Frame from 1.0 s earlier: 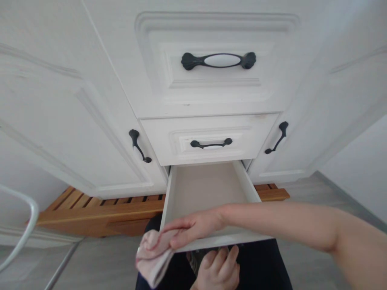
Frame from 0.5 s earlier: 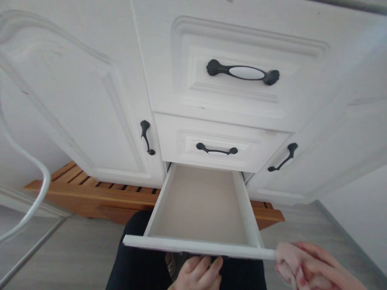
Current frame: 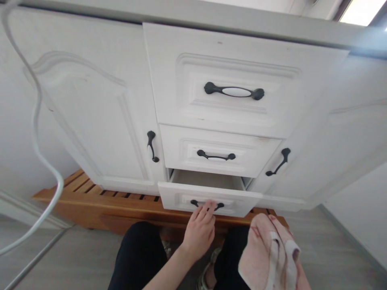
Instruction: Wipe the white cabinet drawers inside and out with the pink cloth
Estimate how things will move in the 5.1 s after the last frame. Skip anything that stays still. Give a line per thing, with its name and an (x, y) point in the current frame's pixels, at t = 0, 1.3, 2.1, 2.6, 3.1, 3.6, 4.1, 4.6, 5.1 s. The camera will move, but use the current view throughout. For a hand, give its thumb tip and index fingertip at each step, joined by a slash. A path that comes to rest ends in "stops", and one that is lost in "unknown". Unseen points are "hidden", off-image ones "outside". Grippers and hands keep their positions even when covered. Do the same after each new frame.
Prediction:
pink cloth: (267, 254) (162, 176) (247, 192) (171, 176) (175, 188) (198, 190) (219, 191) (186, 197) (171, 193)
white drawer with black handle: (209, 199) (207, 187) stops
right hand: (279, 247)/(272, 223) (164, 182)/(153, 175) (260, 198)/(249, 187) (171, 182)/(162, 174) (174, 192)/(171, 192) (207, 192)/(200, 185) (231, 194)/(223, 186) (194, 204)/(188, 194) (170, 201)/(166, 198)

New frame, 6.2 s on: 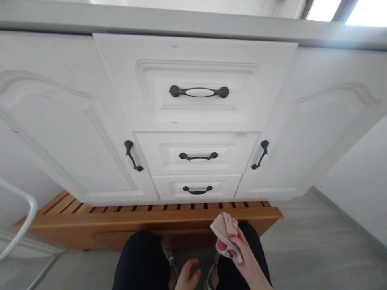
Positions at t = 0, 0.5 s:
pink cloth: (226, 235) (209, 265)
left hand: (199, 270)/(199, 264) (195, 254)/(197, 246)
right hand: (230, 237)/(228, 226) (220, 260)/(215, 246)

